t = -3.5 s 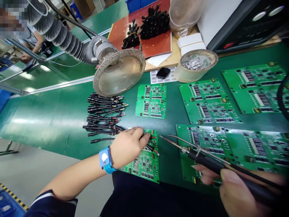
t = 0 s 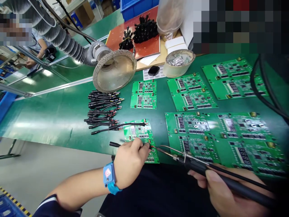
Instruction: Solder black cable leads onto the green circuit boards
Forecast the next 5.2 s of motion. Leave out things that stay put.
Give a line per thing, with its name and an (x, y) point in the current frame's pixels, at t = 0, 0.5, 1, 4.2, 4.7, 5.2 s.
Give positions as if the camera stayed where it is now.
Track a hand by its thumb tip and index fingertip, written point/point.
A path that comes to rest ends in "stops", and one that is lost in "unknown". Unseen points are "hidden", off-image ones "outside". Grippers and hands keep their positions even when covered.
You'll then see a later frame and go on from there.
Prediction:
soldering iron: (208, 171) (206, 173) (206, 173) hidden hidden (228, 130)
thin black cable lead: (126, 145) (126, 148) (125, 148) (124, 148) (140, 151) (140, 151)
black cable lead with colored wires: hidden hidden hidden hidden (107, 101) (109, 111)
left hand: (148, 150)/(147, 145) (146, 148)/(148, 145) (145, 148)/(148, 145) (143, 151)/(146, 143) (109, 106)/(110, 105) (112, 105)/(110, 90)
right hand: (201, 168)/(205, 170) (200, 173)/(199, 176) (202, 171)/(197, 177) unknown

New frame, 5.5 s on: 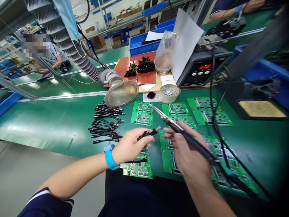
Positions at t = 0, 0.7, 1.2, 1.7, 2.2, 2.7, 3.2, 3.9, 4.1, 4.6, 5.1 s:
soldering iron: (187, 137) (185, 151) (177, 154) (204, 155) (189, 161) (185, 160) (183, 159) (183, 158) (182, 157) (187, 159) (187, 159)
black cable lead with colored wires: (145, 134) (148, 144) (142, 140) (128, 160) (122, 146) stops
black cable lead with colored wires: (143, 136) (142, 146) (136, 144) (126, 162) (132, 156) stops
left hand: (154, 137)/(157, 136) (154, 146)/(156, 142) (150, 140)/(150, 141) (145, 175)/(144, 176) (134, 150)/(141, 144) (137, 151)/(141, 145) (137, 151)/(141, 145) (136, 150)/(141, 145) (136, 150)/(141, 144) (135, 150)/(138, 148) (136, 150)/(139, 149)
right hand: (174, 134)/(179, 122) (161, 142)/(167, 132) (156, 141)/(165, 136) (187, 152)/(196, 144) (176, 158)/(180, 157) (171, 157)/(174, 158) (170, 156)/(173, 157) (171, 154)/(174, 155) (169, 154)/(173, 156) (174, 155)/(177, 157) (174, 156)/(175, 156)

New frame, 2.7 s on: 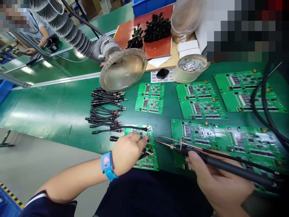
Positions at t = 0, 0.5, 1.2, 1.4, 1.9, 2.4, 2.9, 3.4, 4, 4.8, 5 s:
soldering iron: (208, 160) (206, 159) (205, 156) (204, 156) (211, 159) (211, 158) (207, 156) (206, 156) (223, 156) (220, 150) (212, 150)
black cable lead with colored wires: (124, 139) (124, 139) (124, 139) (124, 139) (124, 138) (126, 139) (126, 135) (125, 132) (126, 131) stops
black cable lead with colored wires: (135, 151) (135, 151) (135, 150) (134, 150) (135, 151) (134, 150) (130, 148) (129, 145) (130, 142) (156, 141) (160, 139)
left hand: (142, 144)/(147, 137) (141, 144)/(147, 137) (141, 143)/(147, 136) (141, 143)/(146, 135) (140, 143)/(143, 140) (141, 143)/(144, 141) (142, 141)/(146, 137) (143, 139)/(147, 135) (145, 138)/(147, 135) (166, 148)/(163, 139) (172, 144)/(172, 142)
right hand: (186, 153)/(191, 155) (186, 152)/(190, 155) (188, 151)/(192, 152) (185, 150)/(190, 153) (191, 151)/(196, 154) (191, 152)/(194, 153) (185, 150)/(188, 152) (185, 150)/(188, 151) (204, 154)/(214, 145) (196, 140)/(204, 127) (185, 139)/(193, 126)

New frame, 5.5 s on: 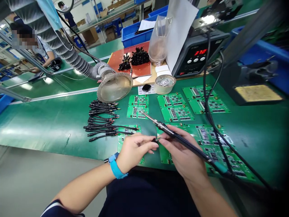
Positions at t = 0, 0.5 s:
soldering iron: (183, 141) (185, 149)
right hand: (161, 139)/(167, 126) (163, 141)/(172, 134)

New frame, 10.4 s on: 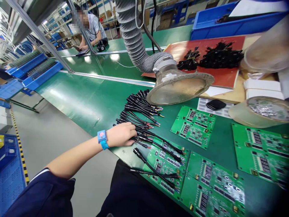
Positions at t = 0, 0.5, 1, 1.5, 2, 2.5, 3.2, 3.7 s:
black cable leads with red wires: (133, 134) (138, 130) (205, 162) (208, 162) (209, 164) (207, 162) (206, 164) (207, 165)
left hand: (134, 141)/(135, 137) (131, 135)/(149, 131) (235, 185)/(244, 184) (244, 188)/(241, 186) (247, 188)/(241, 186) (243, 187)/(232, 184) (235, 183)/(232, 180) (231, 186)/(228, 183)

